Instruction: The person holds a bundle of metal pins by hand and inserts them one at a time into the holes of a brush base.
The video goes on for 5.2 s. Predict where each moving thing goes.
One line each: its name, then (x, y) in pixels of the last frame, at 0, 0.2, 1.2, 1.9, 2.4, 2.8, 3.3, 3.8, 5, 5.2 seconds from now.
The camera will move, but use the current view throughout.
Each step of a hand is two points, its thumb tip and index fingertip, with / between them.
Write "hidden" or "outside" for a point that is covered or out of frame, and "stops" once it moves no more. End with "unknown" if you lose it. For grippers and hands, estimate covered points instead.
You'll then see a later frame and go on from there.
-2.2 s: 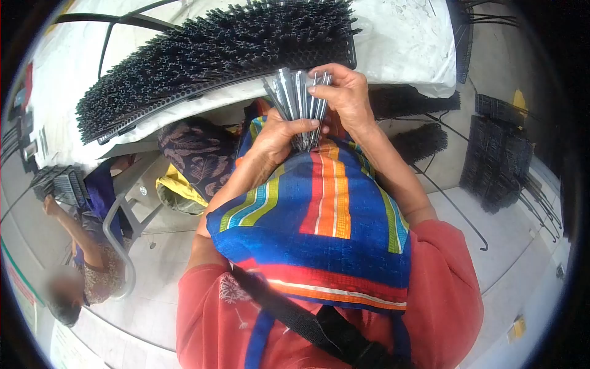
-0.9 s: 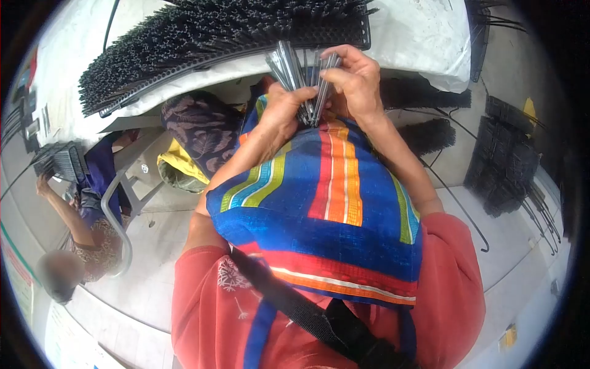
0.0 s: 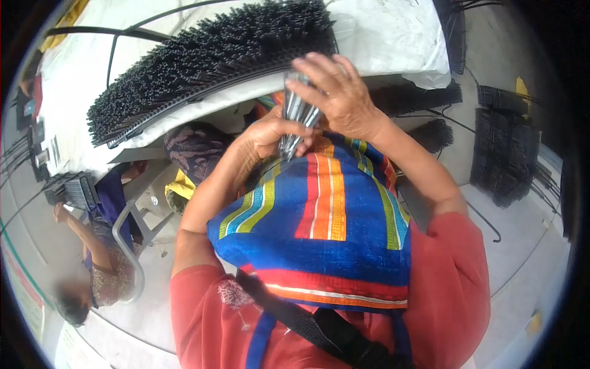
bundle of metal pins: (298, 116) (298, 133) (288, 92) (301, 117) (287, 91) (288, 93) (287, 96) (285, 93) (291, 93) (290, 92)
metal pin: hidden hidden hidden hidden (304, 83) (307, 87) (313, 92) (319, 91) (318, 26) (315, 26)
left hand: (312, 134)/(316, 124) (306, 129)/(319, 141) (306, 98)/(309, 94) (317, 149)/(320, 125) (303, 106)/(304, 98) (306, 109)/(308, 102) (306, 111)/(307, 106) (307, 107)/(307, 102) stops
right hand: (310, 105)/(294, 84) (304, 110)/(299, 98) (303, 137)/(308, 126) (336, 58)/(313, 56) (313, 81)/(309, 78) (313, 74)/(316, 74) (314, 75)/(315, 71) (319, 70)/(320, 71) (317, 29)/(320, 24) (317, 26)/(319, 21)

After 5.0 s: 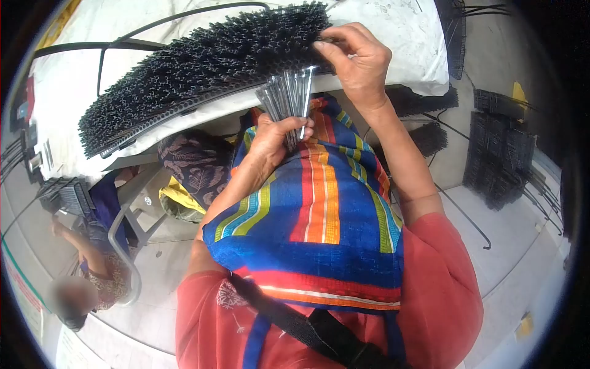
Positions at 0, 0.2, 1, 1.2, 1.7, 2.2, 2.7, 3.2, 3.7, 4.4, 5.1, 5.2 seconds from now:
bundle of metal pins: (288, 107) (287, 106) (289, 108) (289, 107) (292, 108) (290, 109) (294, 114) (286, 111) (288, 114) (285, 113) (266, 117) (267, 117)
metal pin: hidden hidden (338, 77) (351, 47) (337, 41) hidden hidden hidden hidden hidden hidden hidden
metal pin: hidden hidden hidden hidden hidden (311, 106) (314, 111) (306, 125) (308, 117) (313, 119) (283, 60) (281, 59)
left hand: (304, 120)/(305, 113) (304, 120)/(305, 113) (306, 119)/(308, 114) (307, 122)/(309, 111) (308, 123)/(310, 110) (306, 126)/(309, 108) (312, 131)/(315, 118) (301, 110)/(305, 114) (301, 123)/(303, 116) (304, 126)/(303, 117) (284, 127)/(283, 115) (285, 127)/(284, 115)
right hand: (318, 44)/(322, 39) (318, 40)/(321, 36) (346, 60)/(346, 58) (363, 41)/(365, 36) (335, 44)/(340, 38) (331, 63)/(337, 55) (305, 96)/(305, 95) (313, 134)/(309, 126) (311, 151)/(310, 145) (315, 99)/(314, 99) (282, 62)/(284, 55) (278, 61)/(280, 54)

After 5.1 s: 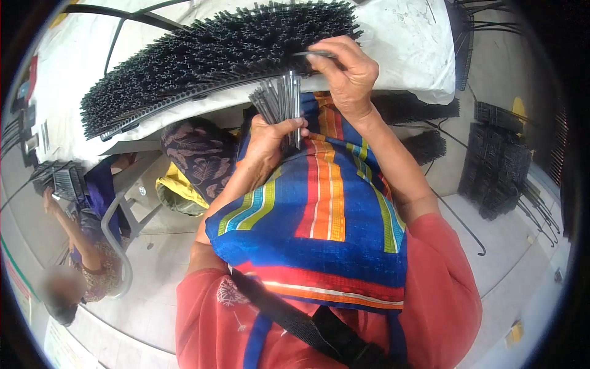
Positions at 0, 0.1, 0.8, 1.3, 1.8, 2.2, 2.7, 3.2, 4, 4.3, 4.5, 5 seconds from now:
bundle of metal pins: (282, 110) (283, 109) (282, 113) (279, 112) (284, 109) (285, 108) (283, 109) (286, 106) (287, 110) (292, 118) (294, 122) (306, 127)
metal pin: hidden hidden (299, 110) (315, 83) (326, 49) (319, 60) (304, 47) hidden hidden hidden hidden hidden
metal pin: hidden hidden hidden hidden hidden hidden hidden (304, 100) (307, 103) (314, 111) (317, 112) (331, 118)
left hand: (300, 121)/(299, 109) (301, 121)/(300, 109) (302, 124)/(302, 112) (296, 114)/(297, 110) (301, 118)/(302, 108) (302, 116)/(303, 109) (301, 117)/(301, 108) (301, 115)/(306, 109) (304, 124)/(306, 111) (310, 128)/(311, 116) (313, 131)/(314, 117) (326, 137)/(326, 121)
right hand: (310, 56)/(313, 49) (307, 54)/(310, 47) (298, 90)/(309, 85) (325, 65)/(322, 63) (329, 49)/(331, 40) (319, 65)/(321, 55) (309, 50)/(310, 42) (322, 82)/(324, 80) (312, 96)/(311, 94) (311, 96)/(312, 96) (317, 99)/(316, 97) (334, 107)/(334, 107)

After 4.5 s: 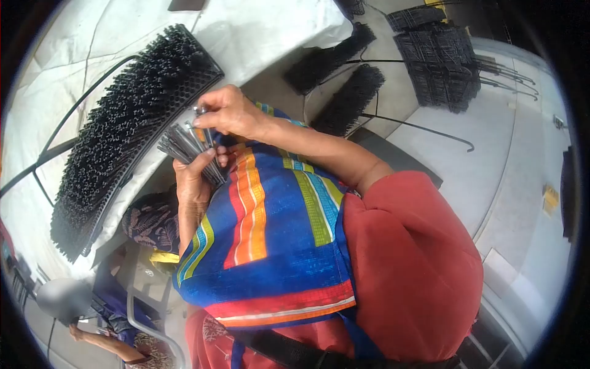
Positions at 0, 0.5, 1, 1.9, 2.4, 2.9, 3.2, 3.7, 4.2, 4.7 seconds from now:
bundle of metal pins: (195, 154) (205, 152) (202, 159) (229, 155) (224, 146) (210, 154) (199, 146) stops
metal pin: (206, 132) (219, 130) (244, 125) (249, 129) (248, 126) (244, 130) (245, 118) (195, 79) (187, 79) (181, 92)
left hand: (213, 151)/(210, 137) (227, 147)/(221, 133) (217, 151)/(214, 141) (249, 168)/(250, 154) (242, 156)/(242, 138) (232, 154)/(224, 138) (216, 150)/(214, 138) stops
right hand: (197, 123)/(197, 122) (212, 121)/(215, 119) (240, 98)/(241, 102) (245, 112)/(250, 111) (245, 109)/(245, 109) (241, 110)/(242, 112) (248, 95)/(248, 99) (198, 69)/(199, 65) (188, 74)/(189, 68) (181, 96)/(184, 87)

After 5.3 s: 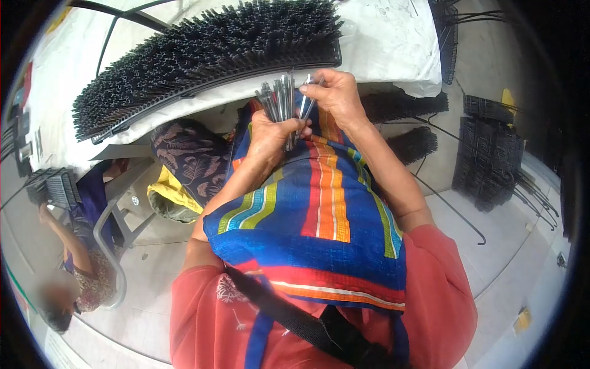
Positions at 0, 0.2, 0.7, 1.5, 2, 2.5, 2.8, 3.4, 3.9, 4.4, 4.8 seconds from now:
bundle of metal pins: (282, 110) (283, 112) (286, 109) (291, 98) (289, 104) (285, 102) (290, 111) (290, 114) (285, 111) (297, 115) (290, 110)
metal pin: (305, 105) (307, 109) (340, 45) (337, 37) (323, 46) hidden hidden hidden hidden hidden hidden
metal pin: hidden hidden hidden hidden (302, 103) (296, 99) (307, 112) (309, 112) (313, 112) (361, 46) (346, 40)
left hand: (302, 122)/(301, 113) (305, 123)/(302, 116) (302, 116)/(304, 106) (306, 105)/(310, 98) (307, 112)/(309, 103) (300, 105)/(304, 102) (309, 118)/(312, 113) (304, 121)/(309, 117) (301, 116)/(305, 108) (312, 133)/(315, 121) (306, 125)/(308, 113)
right hand: (301, 86)/(304, 86) (307, 90)/(309, 90) (353, 40)/(356, 35) (335, 36)/(341, 32) (326, 48)/(329, 46) (316, 87)/(317, 87) (308, 97)/(310, 99) (316, 96)/(317, 98) (317, 90)/(318, 90) (376, 45)/(378, 40) (345, 42)/(350, 37)

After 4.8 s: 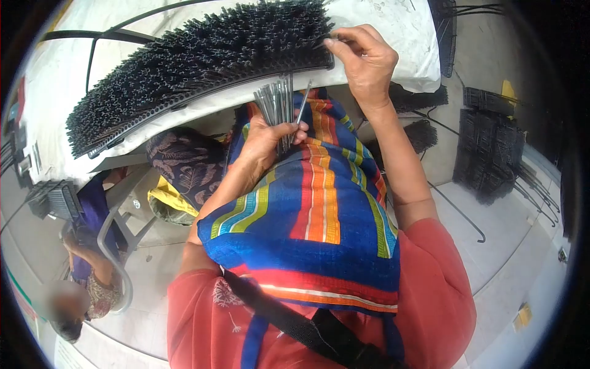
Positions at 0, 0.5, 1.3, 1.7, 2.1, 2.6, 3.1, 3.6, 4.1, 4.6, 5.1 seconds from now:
bundle of metal pins: (279, 112) (277, 115) (263, 115) (261, 115) (266, 118) (260, 125) (255, 113) (261, 117) (261, 120) (258, 119) (265, 121)
metal pin: (303, 105) (301, 106) (310, 98) (281, 123) (298, 126) (285, 54) (288, 48) (264, 47) hidden hidden hidden
metal pin: hidden hidden hidden hidden hidden hidden (273, 104) (280, 109) (284, 113) (271, 109) (287, 129)
left hand: (296, 126)/(298, 114) (296, 131)/(300, 117) (282, 121)/(285, 115) (278, 127)/(279, 113) (286, 128)/(288, 117) (275, 134)/(281, 122) (276, 118)/(278, 106) (281, 121)/(281, 108) (284, 124)/(285, 114) (271, 110)/(276, 101) (287, 129)/(287, 117)
right hand: (330, 41)/(335, 35) (322, 67)/(324, 62) (316, 96)/(317, 90) (283, 141)/(280, 137) (294, 102)/(292, 100) (295, 46)/(296, 39) (295, 44)/(296, 38) (270, 51)/(269, 44) (279, 96)/(285, 95) (287, 144)/(280, 143) (285, 107)/(286, 107)

